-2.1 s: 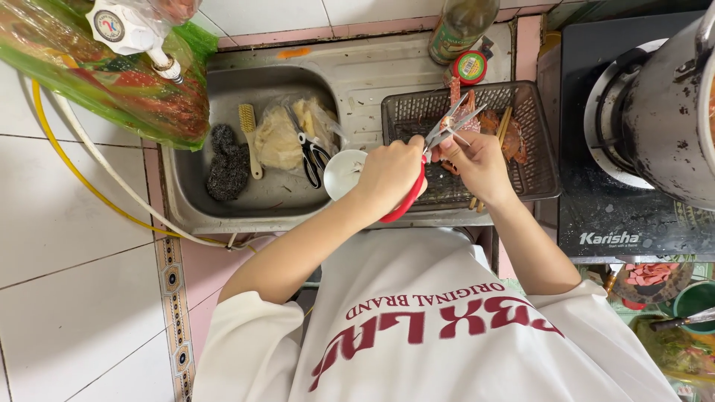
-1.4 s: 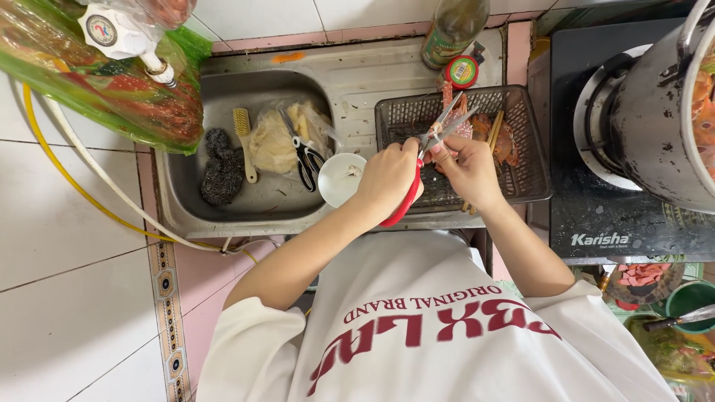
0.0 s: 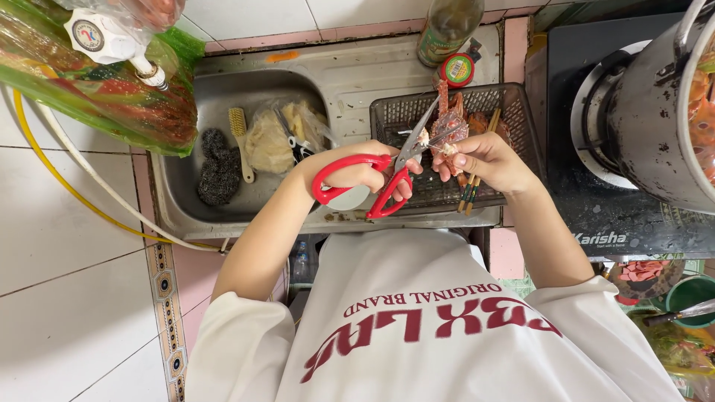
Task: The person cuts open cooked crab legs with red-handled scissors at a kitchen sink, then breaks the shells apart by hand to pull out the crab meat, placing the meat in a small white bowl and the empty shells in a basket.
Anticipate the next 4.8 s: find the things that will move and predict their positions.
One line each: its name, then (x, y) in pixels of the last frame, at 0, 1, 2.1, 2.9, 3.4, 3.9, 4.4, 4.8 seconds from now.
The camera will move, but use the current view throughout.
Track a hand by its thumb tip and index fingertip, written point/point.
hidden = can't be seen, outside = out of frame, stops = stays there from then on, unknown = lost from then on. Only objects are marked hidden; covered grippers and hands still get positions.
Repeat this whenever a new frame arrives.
red-handled scissors: (397, 164) (397, 184) (378, 192) (395, 222) stops
cooked crab leg piece: (442, 148) (457, 156) (439, 145) (449, 148) stops
left hand: (377, 190)/(405, 191) (377, 203)/(417, 196) (357, 216)/(408, 175) (392, 235)/(391, 196) (394, 236)/(394, 197) (391, 232)/(389, 195) (402, 228)/(402, 200) (407, 220)/(403, 210)
right hand: (454, 161)/(438, 162) (470, 150)/(448, 157) (455, 129)/(443, 133) (460, 143)/(445, 139) (460, 141)/(450, 138) (457, 141)/(448, 137) (454, 142)/(440, 137) (460, 149)/(442, 135)

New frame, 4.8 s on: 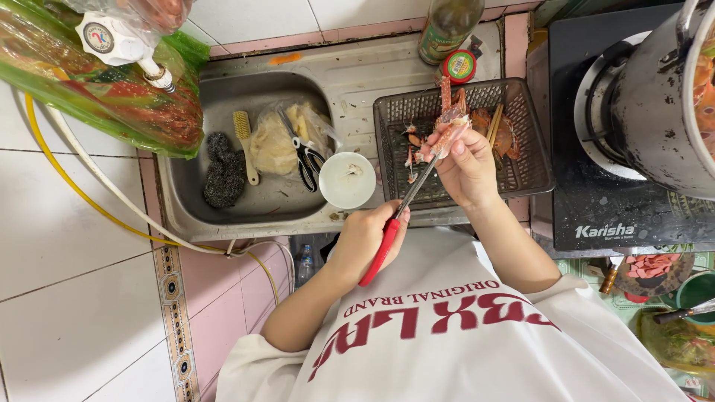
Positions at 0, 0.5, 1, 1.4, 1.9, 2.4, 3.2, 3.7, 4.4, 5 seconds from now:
red-handled scissors: (397, 217) (404, 215) (411, 209) (412, 203) (419, 193) (419, 183) (329, 109) (358, 96) stops
cooked crab leg piece: (446, 140) (446, 141) (450, 138) (449, 136) (449, 130) (445, 129) (438, 127) (437, 127) (436, 136) (441, 134)
left hand: (407, 216)/(403, 206) (421, 218)/(425, 200) (429, 216)/(429, 211) (431, 206)/(422, 221) (435, 195)/(435, 211) (434, 182)/(429, 202) (331, 109)/(319, 104) (356, 114)/(355, 83) (430, 149)/(426, 138) (430, 147)/(427, 131)
right hand: (459, 143)/(441, 130) (456, 150)/(449, 148) (457, 146)/(449, 145) (453, 147)/(448, 143) (451, 143)/(448, 138) (449, 136)/(443, 131) (450, 127)/(442, 122) (449, 130)/(441, 125) (436, 140)/(433, 132) (439, 141)/(437, 130)

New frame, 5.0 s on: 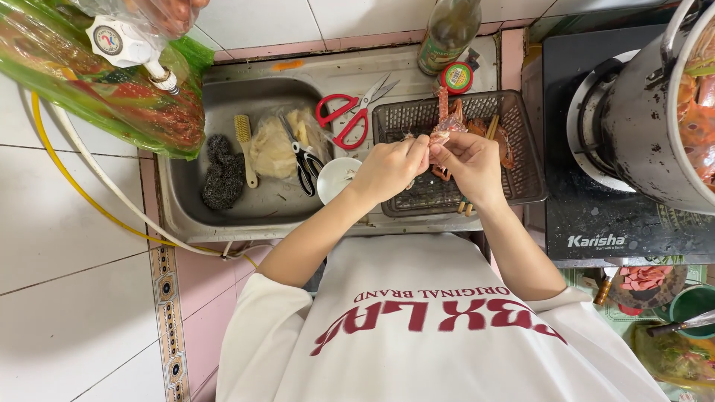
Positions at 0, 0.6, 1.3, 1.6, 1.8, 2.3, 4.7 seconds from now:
cooked crab leg piece: (437, 141) (437, 133) (432, 138) (428, 145) (438, 130) (447, 123) (434, 129)
left hand: (425, 153)/(423, 138) (430, 149)/(426, 134) (422, 153)/(412, 154) (419, 135)/(421, 144) (407, 125)/(414, 132) (406, 131)/(416, 132) outside/(432, 395)
right hand: (434, 147)/(432, 137) (429, 132)/(428, 142) (429, 136)/(429, 155) (435, 132)/(423, 152) (449, 122)/(432, 136) (467, 117)/(453, 120) (446, 133)/(440, 128)

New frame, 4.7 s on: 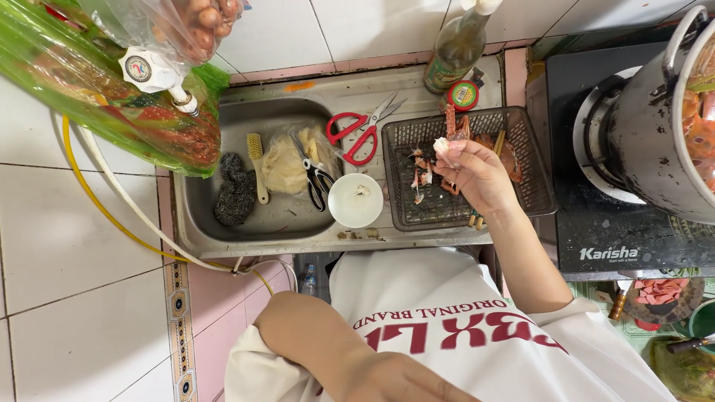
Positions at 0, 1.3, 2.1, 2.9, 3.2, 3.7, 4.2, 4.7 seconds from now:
left hand: outside (440, 161)/(438, 152) (437, 155)/(435, 145) (432, 149)/(432, 137) (423, 145)/(422, 139) (417, 173)/(416, 168) (444, 164)/(441, 152) (440, 161)/(443, 150)
right hand: (457, 153)/(452, 148) (444, 166)/(450, 152) (441, 158)/(443, 148) (445, 154)/(442, 144) (445, 156)/(441, 147) (455, 155)/(451, 147) (454, 157)/(450, 146) (447, 160)/(446, 149)

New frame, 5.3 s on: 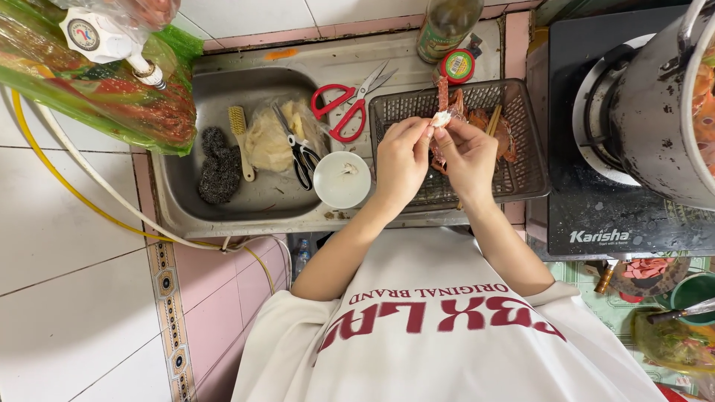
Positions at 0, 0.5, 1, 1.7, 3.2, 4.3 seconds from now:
cooked crab leg piece: (441, 121) (441, 119) (445, 119) (430, 131) (441, 141) (435, 145)
left hand: (429, 128)/(428, 120) (430, 129)/(429, 120) (431, 125)/(431, 117) (417, 138)/(419, 130) (453, 385)/(467, 379) (429, 143)/(431, 134)
right hand: (439, 129)/(439, 119) (435, 130)/(432, 122) (438, 127)/(436, 117) (431, 139)/(431, 126) (444, 149)/(442, 141) (447, 145)/(441, 136)

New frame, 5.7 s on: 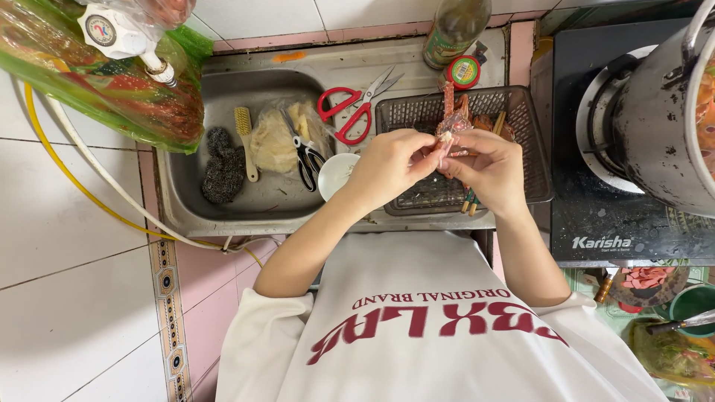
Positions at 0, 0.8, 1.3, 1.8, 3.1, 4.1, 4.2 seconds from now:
cooked crab leg piece: (445, 143) (441, 138) (435, 136) (437, 137) (439, 153) (439, 160) (439, 160)
left hand: (442, 157)/(436, 146) (437, 144)/(425, 150) (430, 148)/(419, 147) (426, 138)/(430, 137) (420, 165)/(423, 136) (427, 170)/(423, 148) (427, 169)/(423, 147)
right hand: (443, 163)/(446, 138) (439, 148)/(442, 136) (435, 147)/(436, 135) (442, 140)/(441, 131) (440, 135)/(436, 141) (436, 145)/(433, 151) (439, 142)/(435, 148)

